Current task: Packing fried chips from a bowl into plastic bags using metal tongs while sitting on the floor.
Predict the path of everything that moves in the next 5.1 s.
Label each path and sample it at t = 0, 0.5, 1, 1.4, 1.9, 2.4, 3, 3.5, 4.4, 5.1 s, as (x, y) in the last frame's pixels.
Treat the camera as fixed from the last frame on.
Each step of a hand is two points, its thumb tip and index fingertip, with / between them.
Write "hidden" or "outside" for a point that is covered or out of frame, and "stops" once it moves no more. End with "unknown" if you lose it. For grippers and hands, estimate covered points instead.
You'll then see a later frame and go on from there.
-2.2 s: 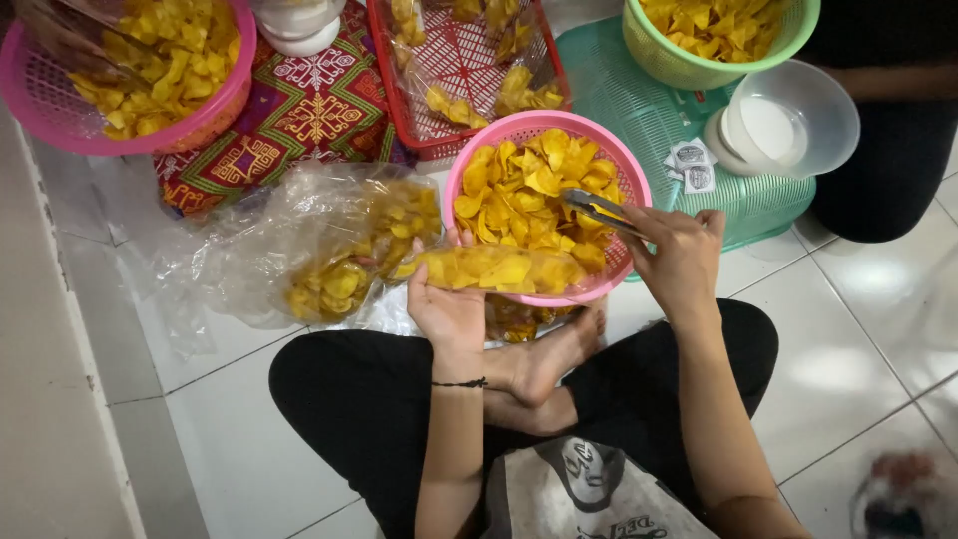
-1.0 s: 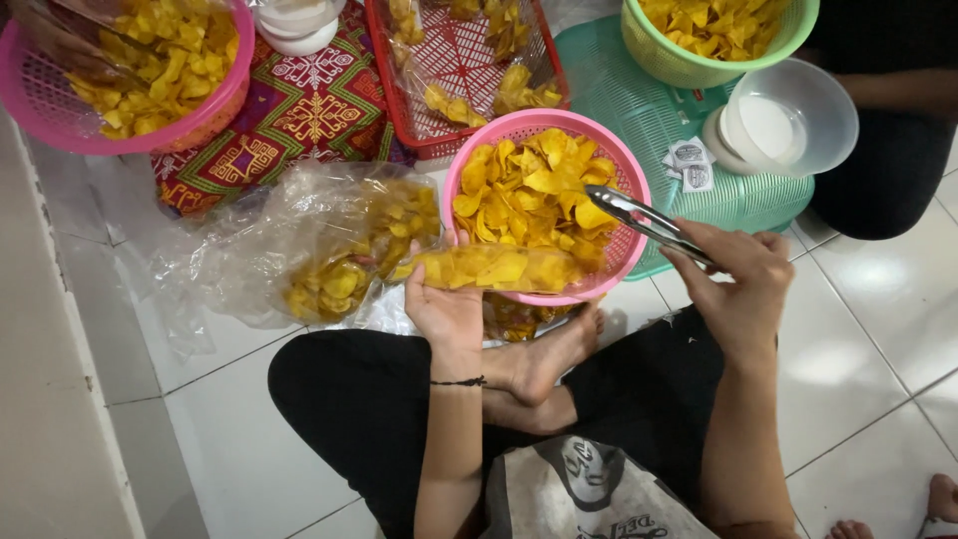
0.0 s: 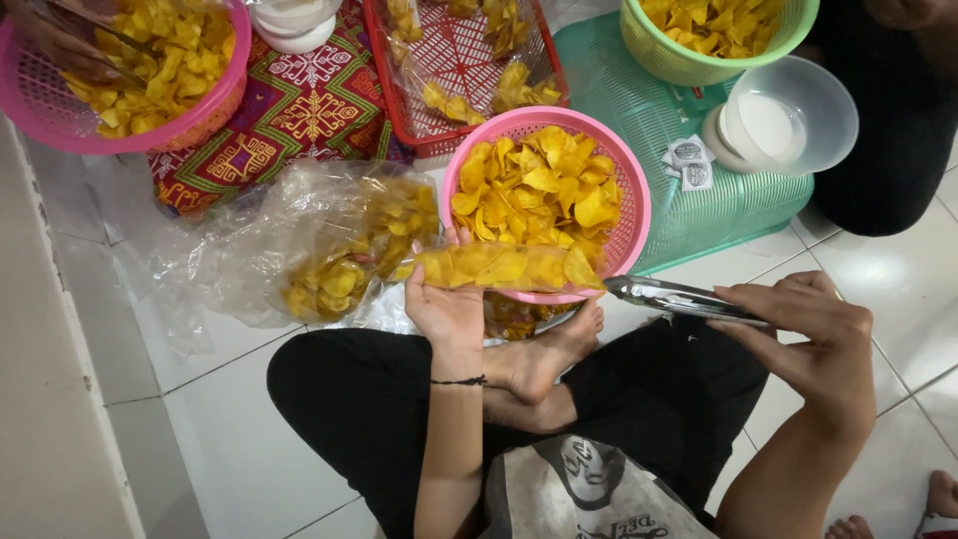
metal tongs: (689, 299) (686, 309) (688, 310) (686, 297) (667, 296) (645, 296) (584, 287) (634, 291) (598, 292) (618, 295)
right hand: (716, 339)/(726, 297) (715, 349)/(722, 301) (713, 348)/(723, 298) (707, 331)/(719, 288) (693, 330)/(701, 287) (671, 330)/(674, 290) (610, 303)/(608, 282) (659, 328)/(664, 282) (622, 310)/(619, 286) (640, 325)/(639, 288)

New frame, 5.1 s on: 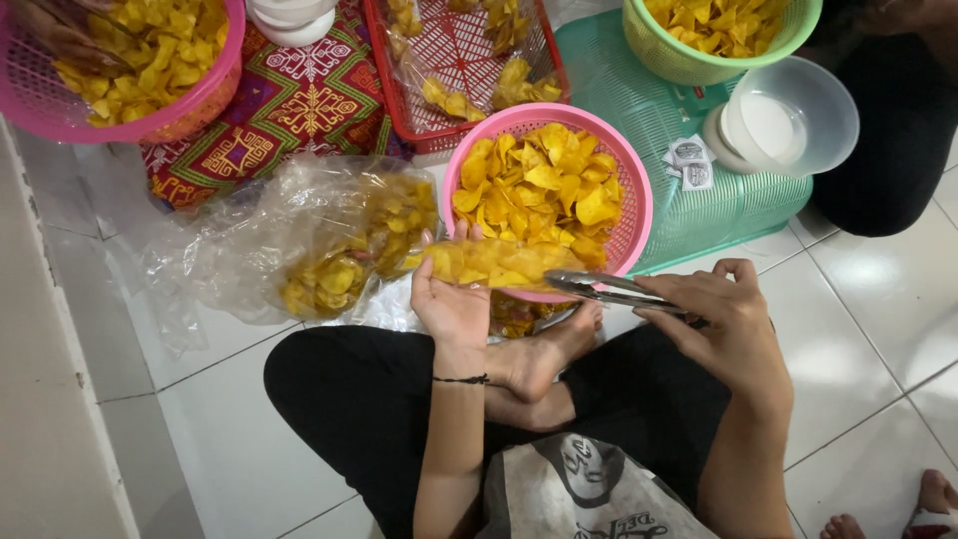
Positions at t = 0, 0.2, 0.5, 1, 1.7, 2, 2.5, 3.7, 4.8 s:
metal tongs: (620, 292) (614, 294) (611, 294) (604, 293) (631, 287) (629, 291) (636, 289) (579, 289) (590, 295)
left hand: (431, 259)/(429, 230) (432, 258)/(430, 229) (428, 256)/(425, 228) (427, 255)/(425, 230) (431, 260)/(432, 231) (432, 259)/(433, 229) (441, 267)/(431, 218) (474, 239)/(483, 212) (486, 246)/(481, 219)
right hand: (641, 323)/(641, 286) (634, 320)/(631, 286) (632, 315)/(629, 288) (628, 315)/(625, 288) (655, 322)/(658, 284) (652, 324)/(654, 286) (660, 328)/(667, 286) (601, 310)/(604, 280) (615, 314)/(613, 284)

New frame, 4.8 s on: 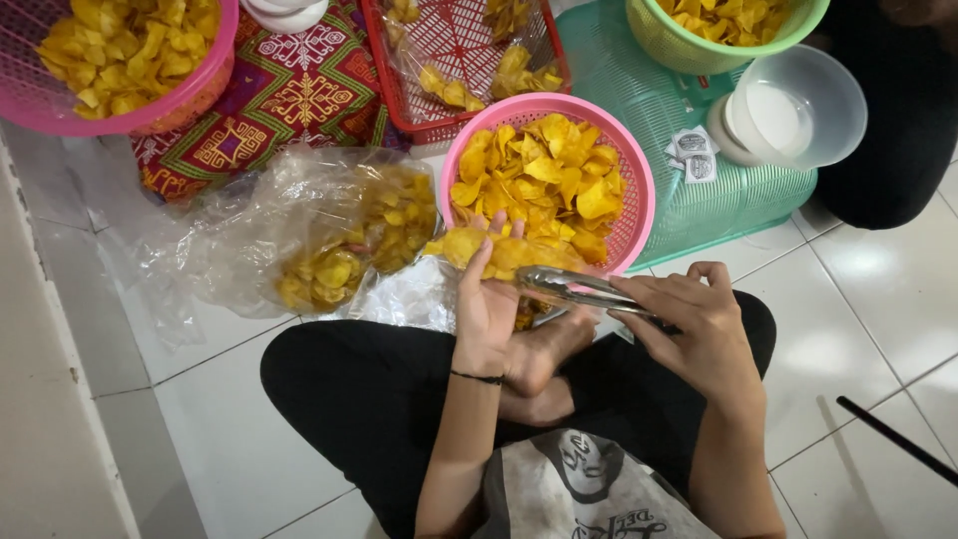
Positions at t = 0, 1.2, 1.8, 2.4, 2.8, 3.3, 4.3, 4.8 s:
metal tongs: (591, 293) (639, 272) (590, 219) (596, 225) stops
narrow plastic bag of chips: (506, 255) (501, 254) (493, 254) (504, 255) (583, 301) (697, 264) (563, 79) (519, 76)
left hand: (485, 243)/(480, 216) (461, 245)/(459, 217) (433, 235)/(439, 216) (442, 250)/(452, 213) (480, 373)/(499, 309) (472, 337)/(446, 294) (457, 316)/(451, 300) (458, 321)/(455, 309)
right hand: (616, 313)/(615, 282) (661, 314)/(677, 272) (587, 252)/(622, 203) (518, 337)/(556, 231) (682, 308)/(656, 288) (741, 270)/(717, 247) (652, 149)/(642, 135) (627, 177)/(616, 171)

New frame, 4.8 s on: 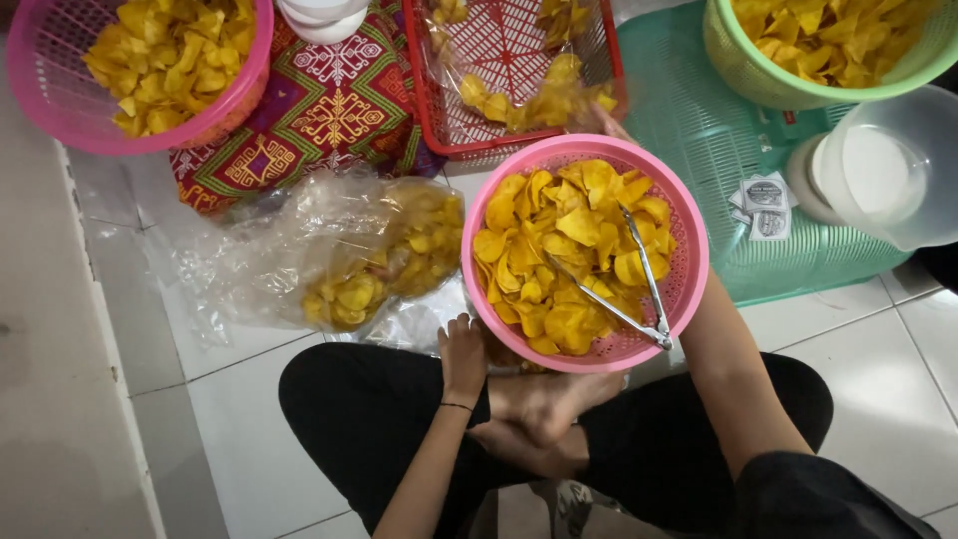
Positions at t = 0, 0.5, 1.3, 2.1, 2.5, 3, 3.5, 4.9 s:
empty clear plastic bag: hidden (472, 331) (512, 395) (534, 409) (534, 416) (532, 436) (525, 437) (543, 455)
left hand: (477, 343)/(475, 331) (482, 333)/(482, 332) (494, 411)/(494, 398) (445, 370)/(450, 362) (440, 365)/(449, 359) (438, 369)/(448, 366) (410, 360)/(423, 318) (479, 384)/(493, 328)
right hand: (674, 213)/(662, 204) (674, 275)/(661, 270) (554, 416)/(537, 381) (637, 413)/(641, 405) (657, 434)/(655, 345) (636, 454)/(644, 455) (618, 455)/(612, 460) (587, 502)/(567, 492)

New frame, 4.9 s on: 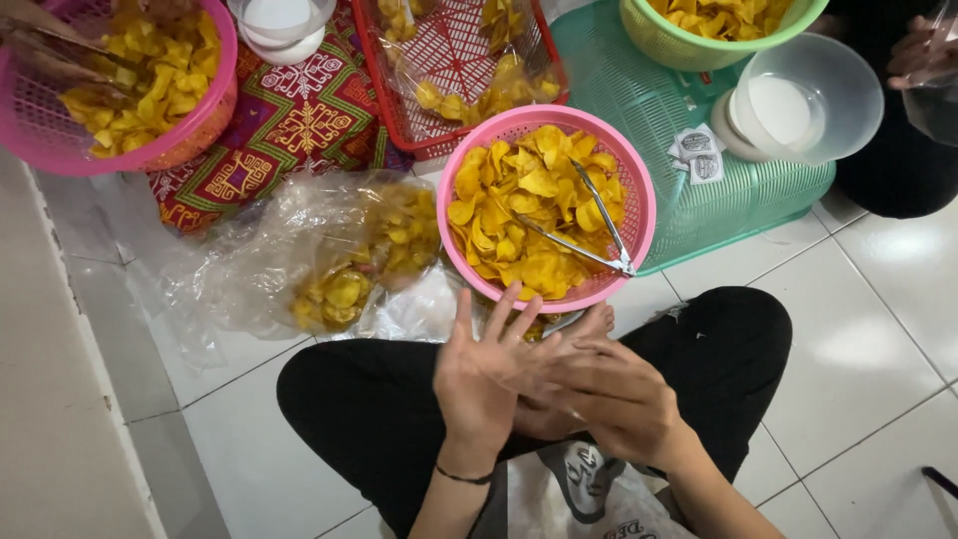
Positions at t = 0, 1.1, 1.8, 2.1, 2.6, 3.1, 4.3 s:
empty clear plastic bag: (527, 377) (519, 330) (520, 306) (523, 313) (515, 322) (521, 318) (509, 319)
left hand: (461, 327)/(469, 279) (454, 289)/(453, 234) (486, 291)/(471, 232) (491, 288)/(476, 229) (409, 277)/(424, 248) (479, 277)/(465, 236) (469, 271)/(447, 246)
right hand: (570, 408)/(551, 400) (570, 398)/(544, 367) (574, 389)/(544, 345) (563, 390)/(543, 355) (577, 408)/(540, 375) (563, 390)/(525, 350) (530, 372)/(513, 335)

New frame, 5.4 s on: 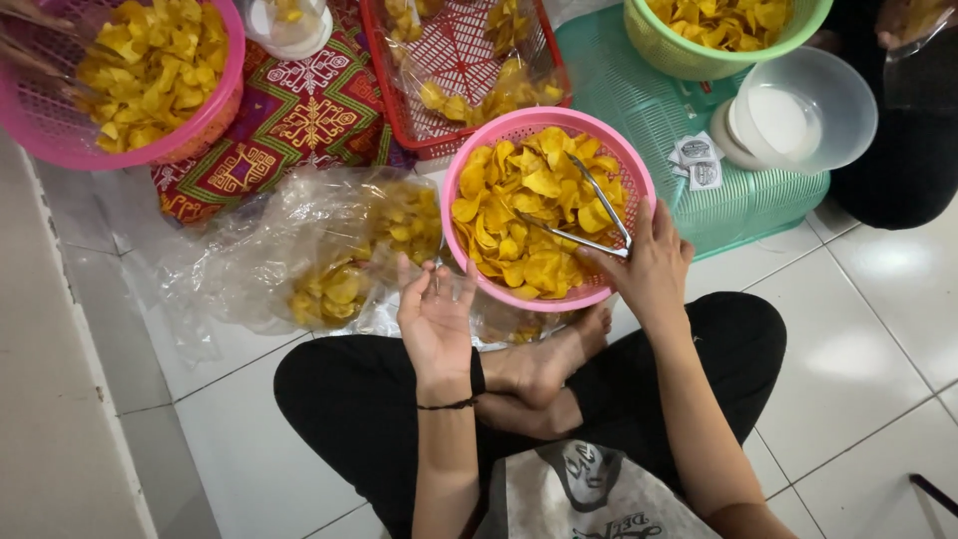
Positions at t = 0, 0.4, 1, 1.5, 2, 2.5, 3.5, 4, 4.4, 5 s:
metal tongs: (588, 220) (589, 213) (583, 213) (597, 212) (616, 224) (626, 239) (625, 261) (627, 260) (648, 247) (654, 247)
right hand: (576, 252)/(643, 197) (567, 257)/(627, 179) (561, 244)/(605, 179) (593, 230)/(603, 190) (616, 246)/(633, 207) (624, 260)/(647, 221) (624, 281)/(632, 249) (634, 280)/(631, 248) (672, 262)/(661, 229) (671, 260)/(674, 237)

